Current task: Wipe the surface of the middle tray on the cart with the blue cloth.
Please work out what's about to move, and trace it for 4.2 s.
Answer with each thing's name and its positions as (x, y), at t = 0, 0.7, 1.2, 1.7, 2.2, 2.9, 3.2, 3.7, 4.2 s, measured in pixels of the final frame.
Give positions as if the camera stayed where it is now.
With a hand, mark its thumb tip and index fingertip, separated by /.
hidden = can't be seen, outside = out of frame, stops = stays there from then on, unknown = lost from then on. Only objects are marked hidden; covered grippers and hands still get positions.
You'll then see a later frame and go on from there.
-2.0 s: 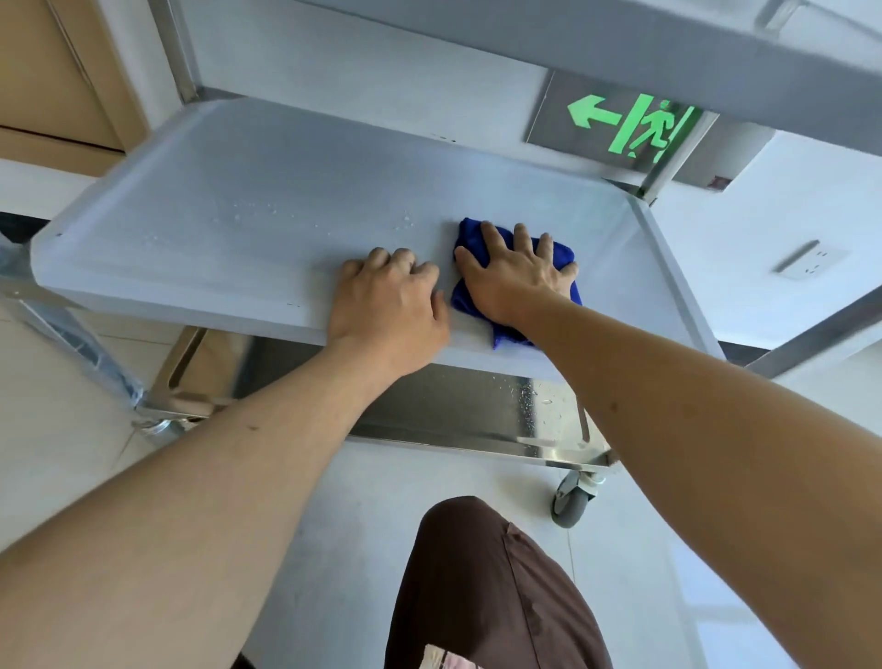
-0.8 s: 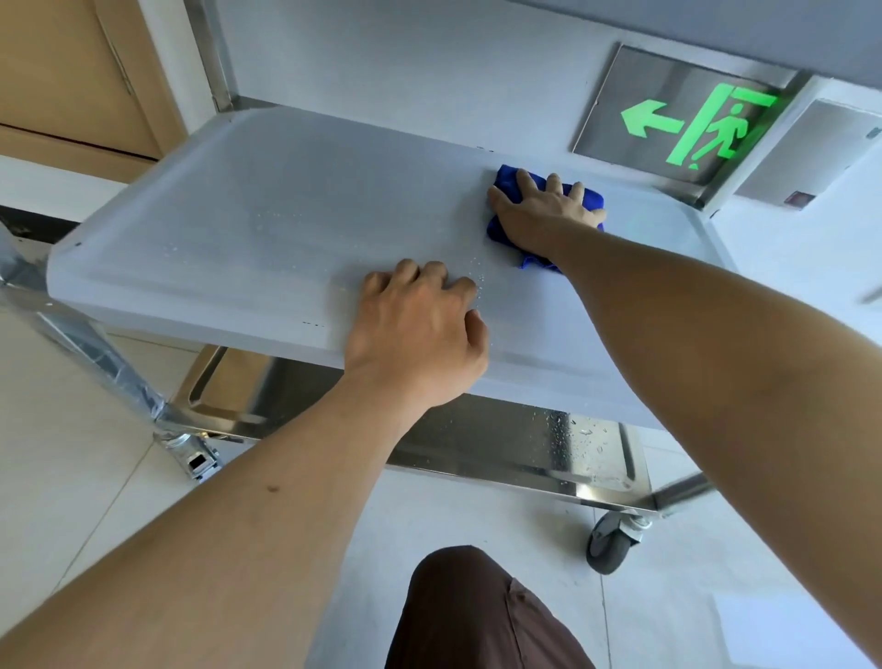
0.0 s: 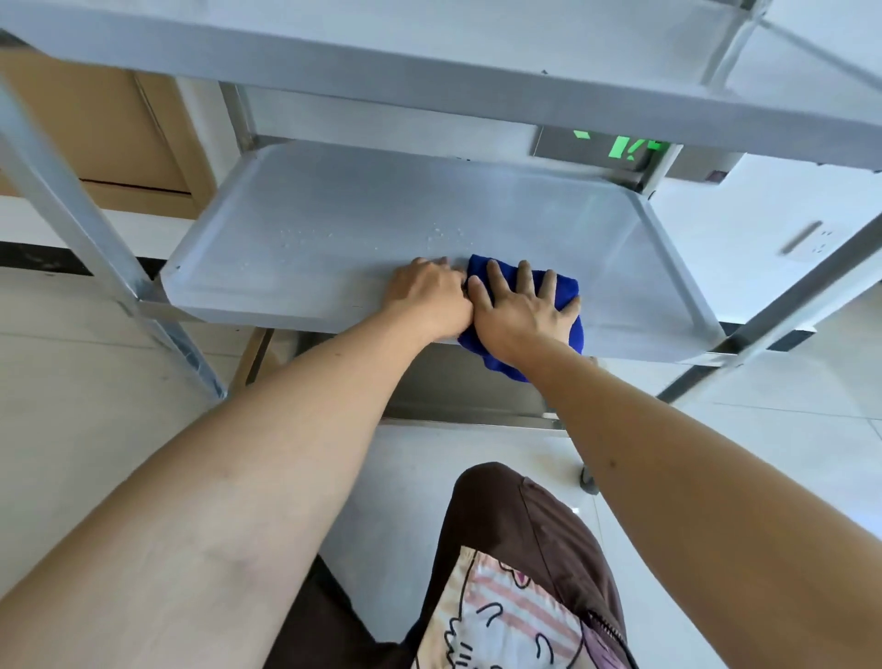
blue cloth: (521, 314) (449, 271) (438, 196) (440, 191) (446, 259) (382, 312) (368, 297) (356, 225) (358, 173)
left hand: (465, 287)/(466, 279) (373, 264)/(368, 266) (373, 265)/(368, 262) (377, 266)/(370, 257) (376, 264)/(373, 260) (283, 255)/(276, 237) (246, 247)/(240, 233) (249, 232)/(239, 247) (242, 237)/(236, 255)
right hand: (477, 280)/(491, 264) (393, 247)/(413, 229) (399, 178)/(417, 173) (401, 175)/(415, 164) (392, 242)/(405, 219) (313, 293)/(330, 264) (301, 270)/(320, 246) (304, 204)/(323, 190) (314, 159)/(331, 151)

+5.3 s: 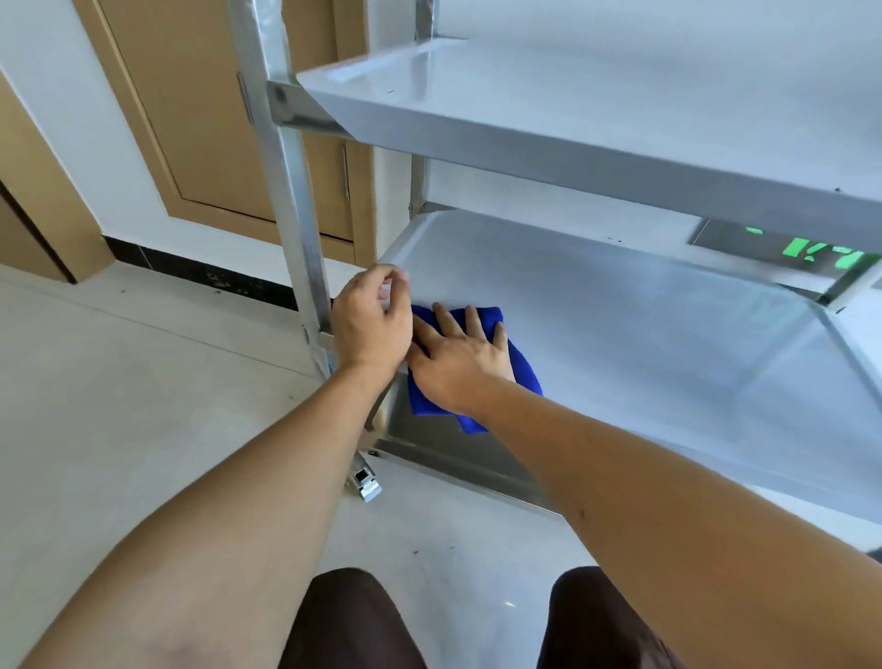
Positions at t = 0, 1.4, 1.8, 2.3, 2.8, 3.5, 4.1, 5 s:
blue cloth: (471, 364) (437, 238) (440, 228) (424, 262) (435, 262) (465, 243) (553, 269) (691, 303)
left hand: (398, 272)/(402, 276) (316, 229)/(271, 206) (321, 236)/(277, 212) (305, 230)/(252, 208) (425, 296)/(388, 255) (431, 297)/(412, 272) (431, 293)/(416, 292) (633, 337)/(607, 338)
right hand: (410, 337)/(409, 312) (407, 218)/(423, 217) (408, 210)/(425, 208) (388, 243)/(396, 238) (403, 243)/(401, 229) (441, 227)/(448, 223) (529, 251)/(536, 246) (669, 279)/(667, 278)

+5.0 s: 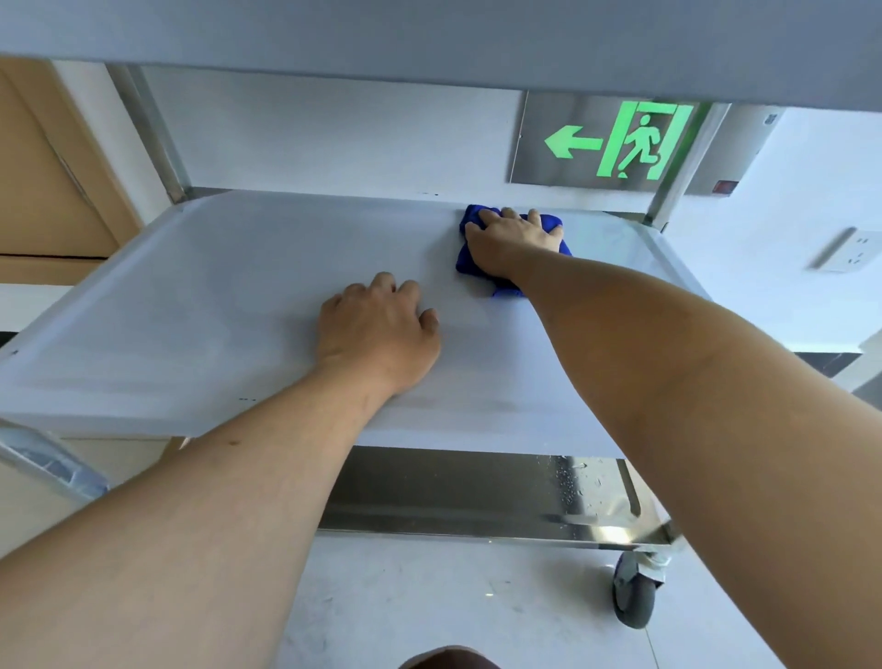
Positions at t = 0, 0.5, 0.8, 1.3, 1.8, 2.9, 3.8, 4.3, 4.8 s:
blue cloth: (511, 248) (585, 256) (621, 268) (645, 299) (624, 313) (305, 302) (171, 283) (131, 316) (109, 374)
left hand: (425, 304)/(406, 312) (430, 304)/(410, 297) (428, 303)/(408, 300) (425, 306)/(407, 305) (421, 305)/(402, 303) (132, 344)/(125, 330) (99, 360)/(72, 340) (56, 434)/(15, 403) (13, 432)/outside
right hand: (478, 226)/(485, 227) (553, 232)/(556, 232) (585, 245)/(586, 246) (597, 270)/(600, 269) (572, 285)/(576, 273) (235, 285)/(262, 263) (73, 275)/(96, 256) (40, 291)/(82, 278) (8, 367)/(24, 335)

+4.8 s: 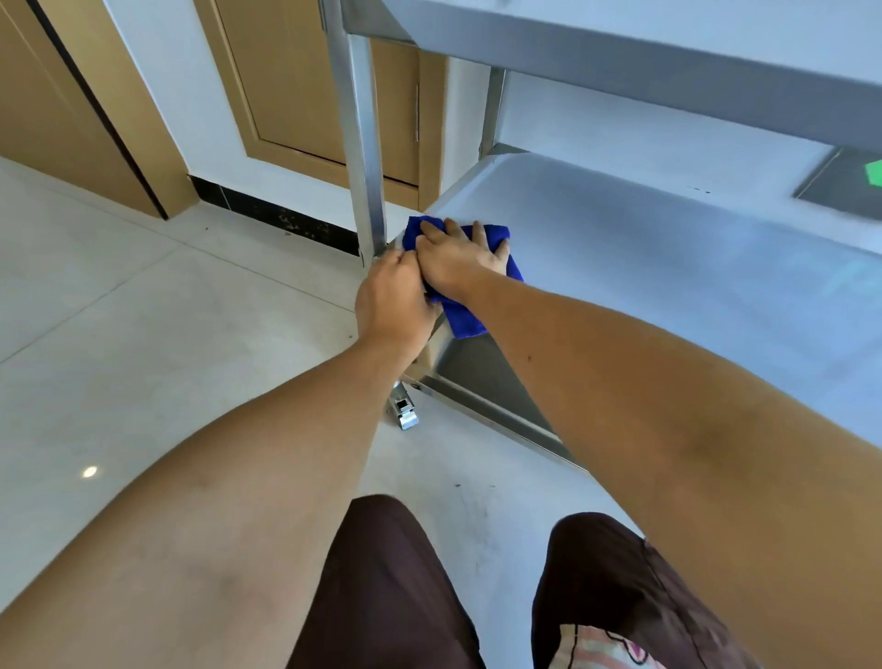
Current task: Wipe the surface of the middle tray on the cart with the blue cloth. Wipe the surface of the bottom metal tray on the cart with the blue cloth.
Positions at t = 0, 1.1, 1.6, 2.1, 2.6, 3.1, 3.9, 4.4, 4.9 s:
blue cloth: (462, 270) (814, 397) outside outside (716, 468) (533, 413) (506, 356) (508, 310) (506, 305)
left hand: (429, 289)/(418, 265) (751, 354)/(729, 358) (837, 401)/(760, 366) (838, 398)/(762, 356) (673, 374)/(670, 353) (487, 402)/(485, 373) (455, 345)/(450, 348) (476, 351)/(464, 344) (476, 350)/(463, 345)
right hand: (425, 249)/(421, 230) (775, 347)/(767, 330) outside outside (735, 445)/(731, 414) (536, 397)/(530, 375) (469, 336)/(485, 318) (481, 287)/(493, 272) (481, 288)/(493, 273)

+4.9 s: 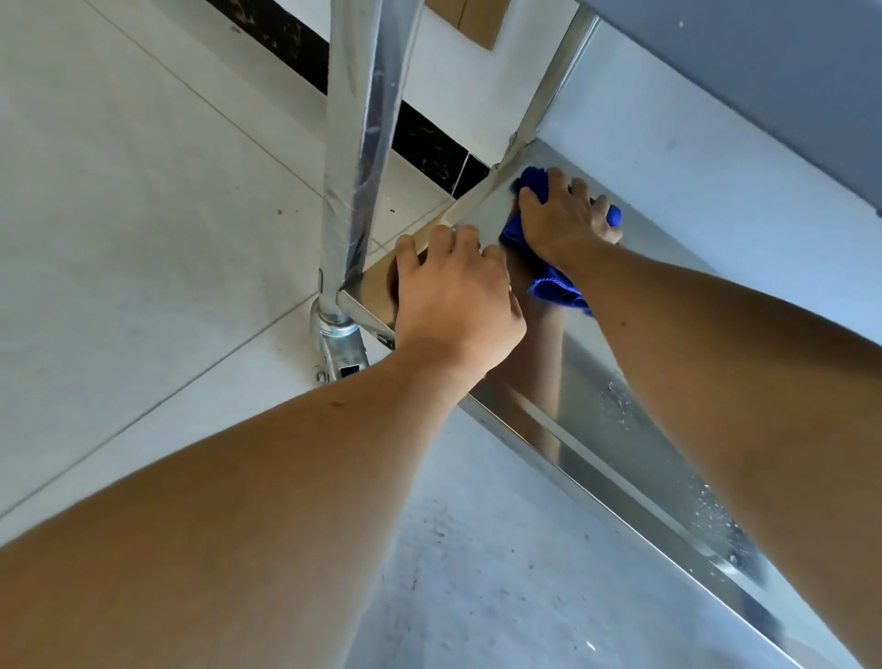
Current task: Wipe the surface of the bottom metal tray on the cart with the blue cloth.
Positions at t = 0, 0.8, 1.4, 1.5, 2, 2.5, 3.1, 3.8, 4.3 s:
blue cloth: (558, 237) (571, 367) (638, 420) (640, 409) (660, 328) (664, 284) (658, 333) (718, 533) (751, 550)
left hand: (499, 289)/(474, 275) (496, 288)/(478, 279) (555, 292)/(536, 256) (566, 290)/(556, 245) (601, 312)/(579, 279) (603, 315)/(574, 291) (604, 307)/(588, 267) (631, 340)/(613, 322) (744, 419)/(716, 398)
right hand: (530, 190)/(554, 174) (526, 320)/(547, 293) (600, 365)/(629, 335) (608, 356)/(639, 328) (633, 279)/(652, 272) (642, 240)/(658, 238) (628, 288)/(640, 286) (676, 472)/(700, 432) (715, 480)/(743, 439)

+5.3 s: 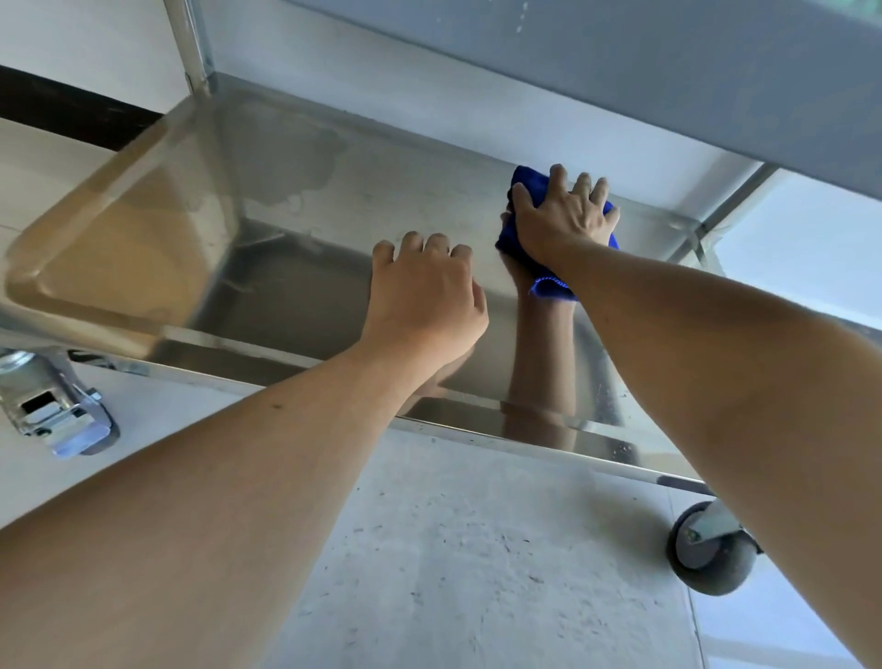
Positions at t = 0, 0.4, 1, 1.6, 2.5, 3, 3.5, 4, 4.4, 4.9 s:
blue cloth: (555, 230) (570, 266) (630, 405) (725, 420) (700, 311) (664, 257) (570, 230) (414, 188) (324, 169) (221, 180)
left hand: (465, 279)/(449, 269) (467, 275)/(453, 273) (485, 270)/(449, 279) (656, 365)/(625, 355) (607, 350)/(589, 351) (558, 341)/(535, 345) (449, 292)/(434, 294) (228, 278)/(233, 276) (168, 241)/(176, 237) (3, 304)/(32, 293)
right hand: (524, 190)/(553, 184) (527, 236)/(541, 224) (580, 360)/(597, 321) (679, 370)/(695, 340) (669, 292)/(673, 308) (638, 240)/(649, 242) (527, 223)/(551, 218) (366, 182)/(400, 161) (262, 161)/(297, 145) (133, 178)/(177, 139)

